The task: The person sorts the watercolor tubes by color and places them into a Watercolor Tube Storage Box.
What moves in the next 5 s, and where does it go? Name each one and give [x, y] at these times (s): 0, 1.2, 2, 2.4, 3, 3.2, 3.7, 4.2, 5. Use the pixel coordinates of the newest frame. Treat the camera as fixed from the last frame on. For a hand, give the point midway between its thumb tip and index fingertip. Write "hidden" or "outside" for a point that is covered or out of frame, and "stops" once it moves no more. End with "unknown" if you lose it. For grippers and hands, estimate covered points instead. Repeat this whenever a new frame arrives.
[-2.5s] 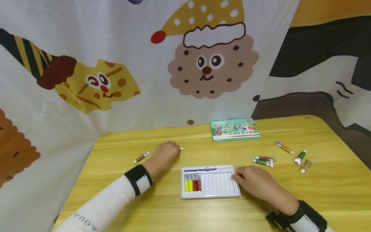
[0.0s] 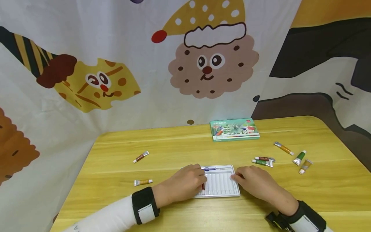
left hand: [205, 185] [203, 190] [205, 188] [205, 187] [201, 181] [192, 170] [156, 156] [145, 158] [143, 162]

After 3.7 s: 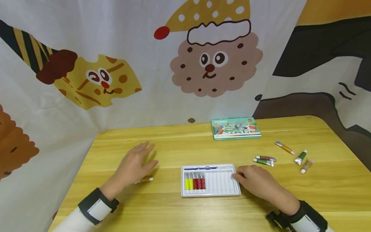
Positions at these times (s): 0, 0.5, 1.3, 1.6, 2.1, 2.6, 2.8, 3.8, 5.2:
reddish-brown paint tube: [141, 154] [141, 154] [142, 156] [142, 153] [160, 156] [197, 176] [206, 180] [207, 183] [208, 184]
left hand: [157, 154] [146, 156] [144, 160] [144, 156] [165, 160] [200, 174] [207, 178] [204, 181] [207, 188]

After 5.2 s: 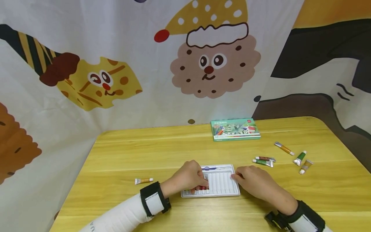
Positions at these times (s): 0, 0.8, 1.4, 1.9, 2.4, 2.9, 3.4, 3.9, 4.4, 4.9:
dark brown paint tube: [265, 158] [263, 158] [264, 157] [242, 158] [216, 170] [198, 170] hidden hidden hidden hidden
left hand: [207, 188] [204, 182] [193, 168] [205, 164] [220, 172] [212, 173] [213, 181] [214, 190] [211, 190] [211, 188]
right hand: [236, 181] [267, 161] [267, 161] [240, 162] [219, 174] [232, 172] [236, 175] stops

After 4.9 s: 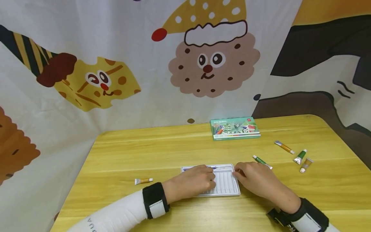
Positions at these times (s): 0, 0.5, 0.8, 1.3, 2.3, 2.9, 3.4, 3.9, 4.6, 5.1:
ochre yellow paint tube: [144, 180] [144, 180] [144, 180] [144, 180] [144, 180] [146, 180] [148, 179] [153, 172] [197, 176] [214, 186]
left hand: [211, 188] [206, 179] [209, 187] [209, 189] [209, 190] [159, 179] [147, 184] [152, 177] [197, 175] [216, 184]
right hand: [236, 175] [236, 175] [236, 176] [237, 178] [237, 179] [237, 179] [237, 179] [236, 179] [224, 176] [216, 185]

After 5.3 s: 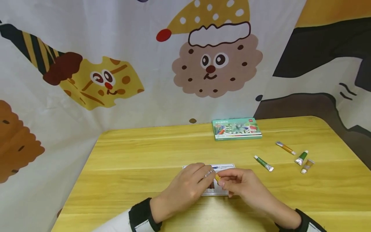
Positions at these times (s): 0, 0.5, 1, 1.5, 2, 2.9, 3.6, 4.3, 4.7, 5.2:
ochre yellow paint tube: [217, 177] [222, 168] [221, 169] [219, 176] [216, 180] [215, 182] stops
left hand: [214, 178] [186, 179] [184, 187] stops
right hand: [220, 180] [225, 172] [225, 173] [221, 180] [218, 185] [220, 187] [219, 187] [243, 162] [275, 148] [289, 149]

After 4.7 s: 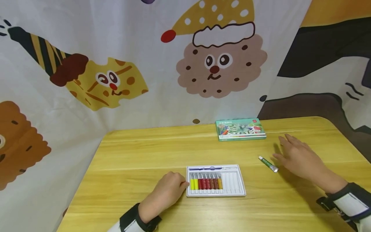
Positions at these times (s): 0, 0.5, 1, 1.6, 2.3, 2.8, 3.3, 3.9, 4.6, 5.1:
ochre yellow paint tube: [290, 147] [290, 146] [287, 145] [258, 154] [230, 173] [226, 179] [224, 181] [224, 179] [224, 184] hidden
right hand: [280, 148] [294, 149] [290, 147] [259, 157] [230, 177] [226, 184] [225, 183] [224, 183] [227, 180] [226, 183]

